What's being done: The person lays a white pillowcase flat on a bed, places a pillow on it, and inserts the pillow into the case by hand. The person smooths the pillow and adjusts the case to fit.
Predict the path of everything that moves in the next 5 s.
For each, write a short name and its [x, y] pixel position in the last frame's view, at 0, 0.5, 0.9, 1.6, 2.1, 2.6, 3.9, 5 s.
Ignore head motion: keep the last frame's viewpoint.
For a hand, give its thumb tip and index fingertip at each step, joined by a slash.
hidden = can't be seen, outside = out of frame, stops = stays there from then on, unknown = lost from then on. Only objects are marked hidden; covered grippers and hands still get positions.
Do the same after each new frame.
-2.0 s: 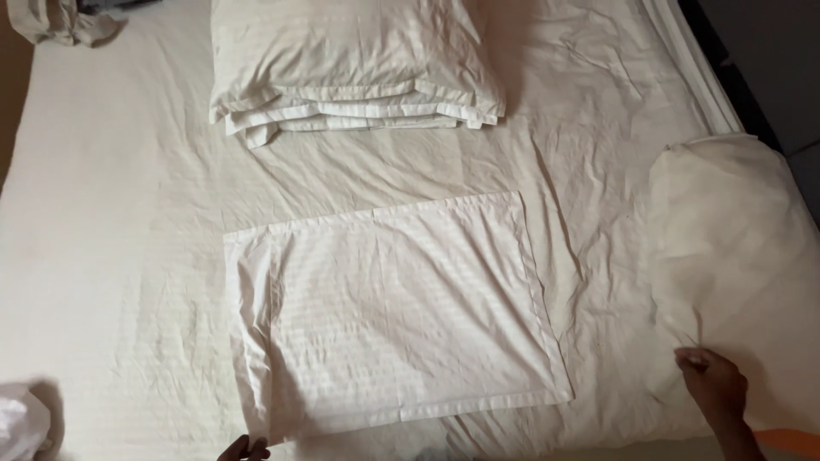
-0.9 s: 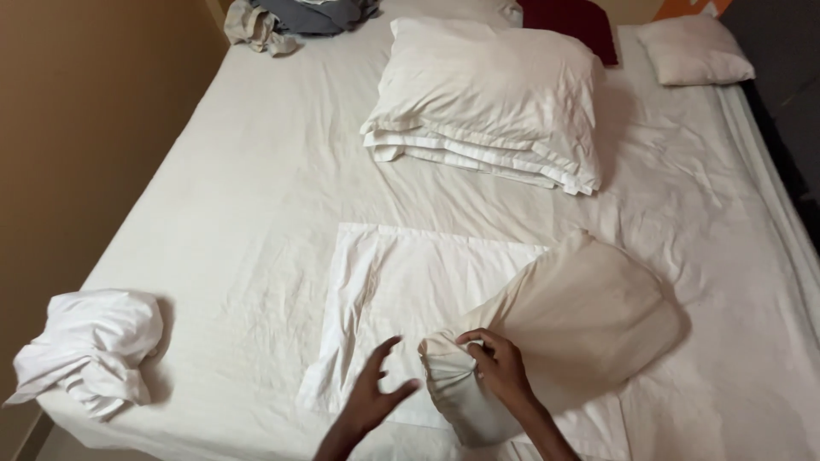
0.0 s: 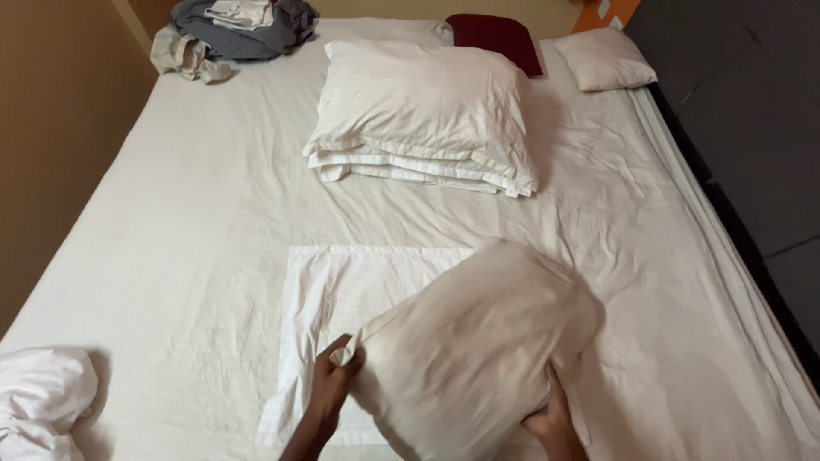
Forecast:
beige pillow: [477, 348] [505, 244] [439, 338] [456, 369] [443, 374] [449, 370] [418, 380] [417, 373]
left hand: [366, 353]/[367, 346] [373, 384]/[374, 372] [303, 314]/[298, 309] [352, 386]/[325, 390] [309, 373]/[310, 388] [300, 352]/[314, 358] [270, 406]/[281, 429] [321, 346]/[300, 332]
right hand: [545, 399]/[539, 383] [557, 281]/[577, 235] [499, 241]/[506, 220] [562, 406]/[589, 401] [563, 408]/[594, 411] [596, 386]/[609, 384] [567, 446]/[564, 451] [462, 342]/[466, 320]

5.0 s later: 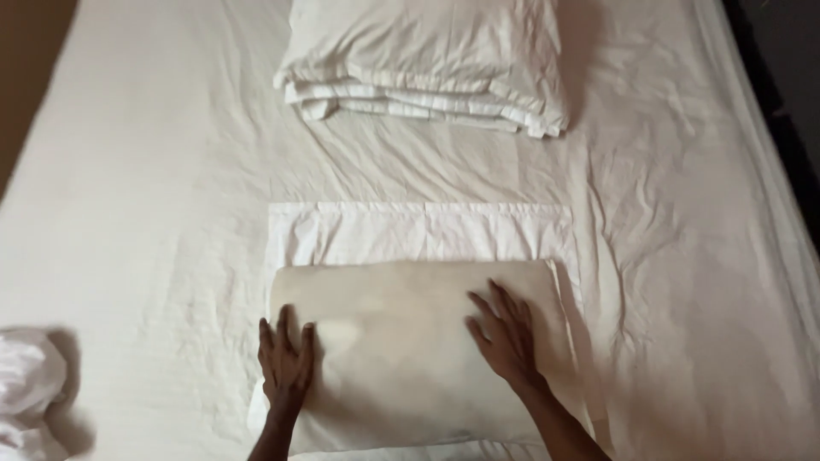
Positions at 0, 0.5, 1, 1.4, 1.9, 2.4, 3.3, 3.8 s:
beige pillow: [423, 355] [428, 329] [431, 324] [429, 331] [424, 330] [422, 347] stops
left hand: [312, 328]/[288, 309] [296, 283]/[299, 295] [413, 287]/[409, 256] [342, 298]/[335, 272] [356, 331]/[346, 299] [290, 344]/[288, 348] [288, 334]/[292, 365] [290, 326]/[282, 321]
right hand: [475, 318]/[479, 293] [424, 300]/[424, 270] [448, 273]/[448, 250] [534, 291]/[544, 267] [425, 336]/[422, 303] [540, 347]/[552, 322] [560, 368]/[565, 348] [534, 373]/[538, 349]

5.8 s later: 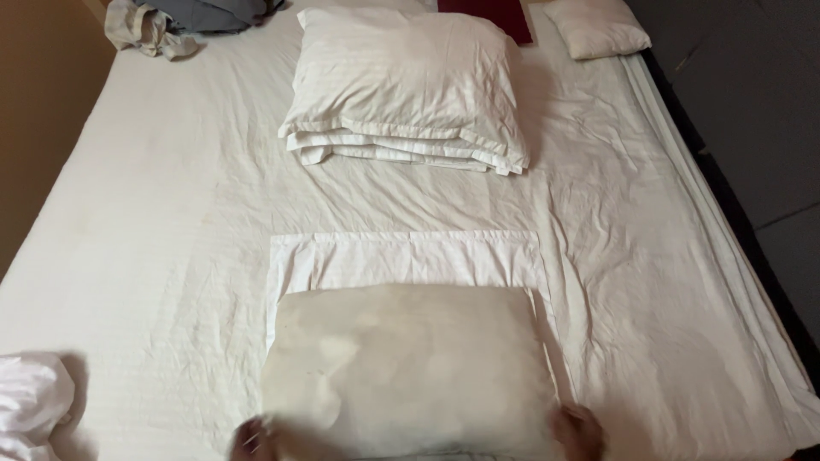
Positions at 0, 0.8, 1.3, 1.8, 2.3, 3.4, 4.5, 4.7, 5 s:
beige pillow: [410, 369] [409, 362] [403, 367] [405, 368] [410, 373] [407, 349] [409, 344] [404, 343] [412, 359]
left hand: [289, 412]/[311, 420] [303, 382]/[300, 362] [298, 389]/[291, 360] [351, 412]/[354, 374] [285, 443]/[257, 419] [326, 323]/[306, 301] [385, 327]/[375, 299] [338, 331]/[333, 303] [278, 371]/[250, 368]
right hand: [549, 403]/[553, 397] [495, 412]/[495, 391] [512, 387]/[532, 361] [442, 430]/[437, 391] [504, 408]/[516, 377] [471, 328]/[486, 303] [401, 336]/[393, 312] [463, 337]/[464, 309] [505, 399]/[514, 369]

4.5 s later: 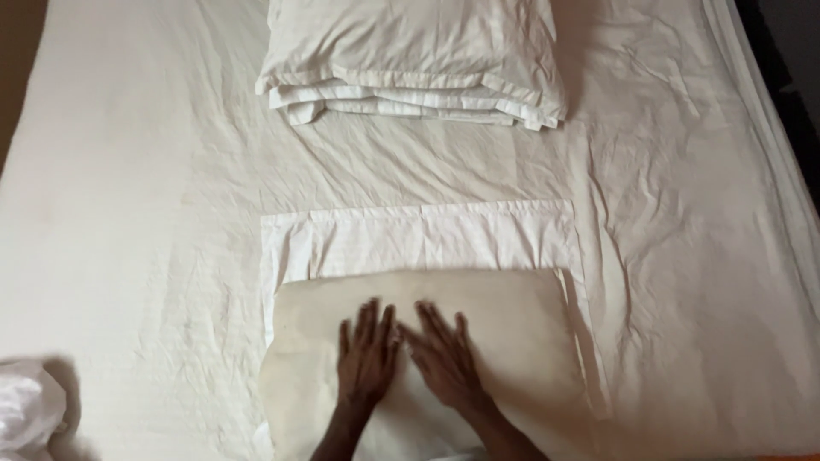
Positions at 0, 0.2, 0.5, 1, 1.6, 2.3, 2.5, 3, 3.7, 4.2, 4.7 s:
beige pillow: [423, 362] [417, 361] [426, 370] [416, 379] [428, 386] [427, 391] [423, 391] [428, 377] [435, 384] [435, 388] [435, 369]
left hand: [395, 342]/[382, 308] [339, 350]/[332, 318] [277, 387]/[246, 383] [307, 432]/[297, 395] [396, 400]/[386, 362] [403, 399]/[386, 360] [393, 412]/[382, 369] [356, 397]/[320, 368] [330, 423]/[305, 392] [394, 405]/[386, 366] [327, 427]/[314, 393]
right hand: [413, 353]/[404, 325] [484, 349]/[487, 316] [530, 411]/[542, 379] [505, 424]/[507, 384] [442, 410]/[443, 366] [439, 434]/[441, 387] [440, 427]/[443, 374] [522, 386]/[544, 353] [536, 427]/[552, 391] [451, 433]/[442, 390] [534, 419]/[543, 381]

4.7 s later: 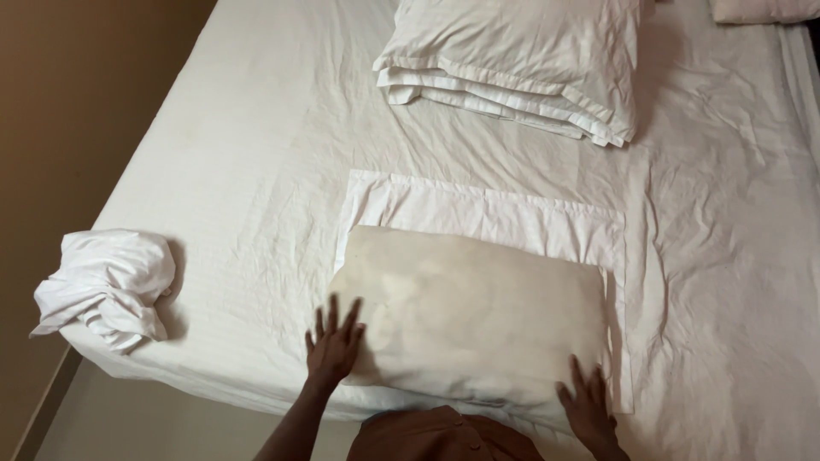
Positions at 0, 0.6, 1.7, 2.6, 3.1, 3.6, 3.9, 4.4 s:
beige pillow: [470, 318] [466, 323] [461, 324] [463, 328] [463, 331] [467, 335] [471, 335] [453, 194]
left hand: [373, 334]/[368, 304] [358, 335]/[344, 351] [317, 319]/[331, 329] [340, 321]/[352, 332] [343, 316]/[344, 330] [349, 313]/[351, 316] [343, 302]/[346, 300] [388, 164]/[392, 169]
right hand: [552, 391]/[567, 360] [562, 363]/[602, 361] [569, 377]/[599, 364] [585, 370]/[607, 369] [595, 379]/[600, 390] [615, 376]/[620, 390] [627, 374]/[628, 381] [579, 343]/[578, 330]

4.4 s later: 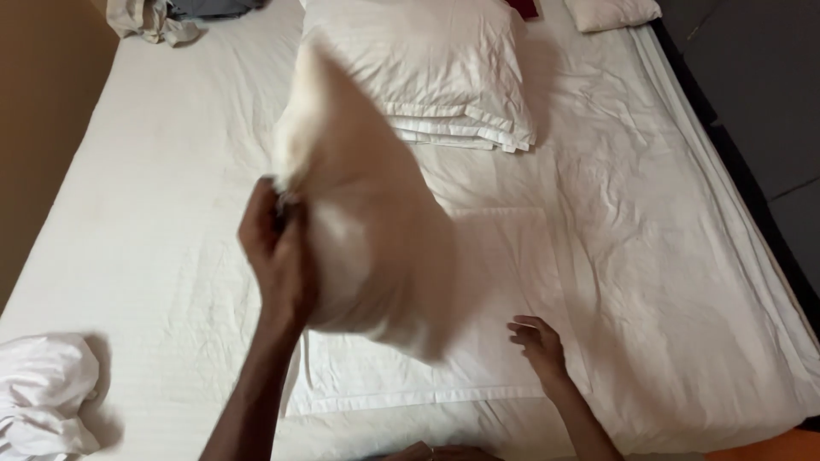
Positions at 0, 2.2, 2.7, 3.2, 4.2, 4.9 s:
beige pillow: [359, 218] [396, 342] [406, 341] [407, 346] [414, 347] [420, 345]
right hand: [522, 330]/[519, 318] [495, 283]/[502, 275] [529, 333]/[553, 319] [525, 337]/[536, 335] [524, 337]/[537, 351] [544, 308]/[547, 329]

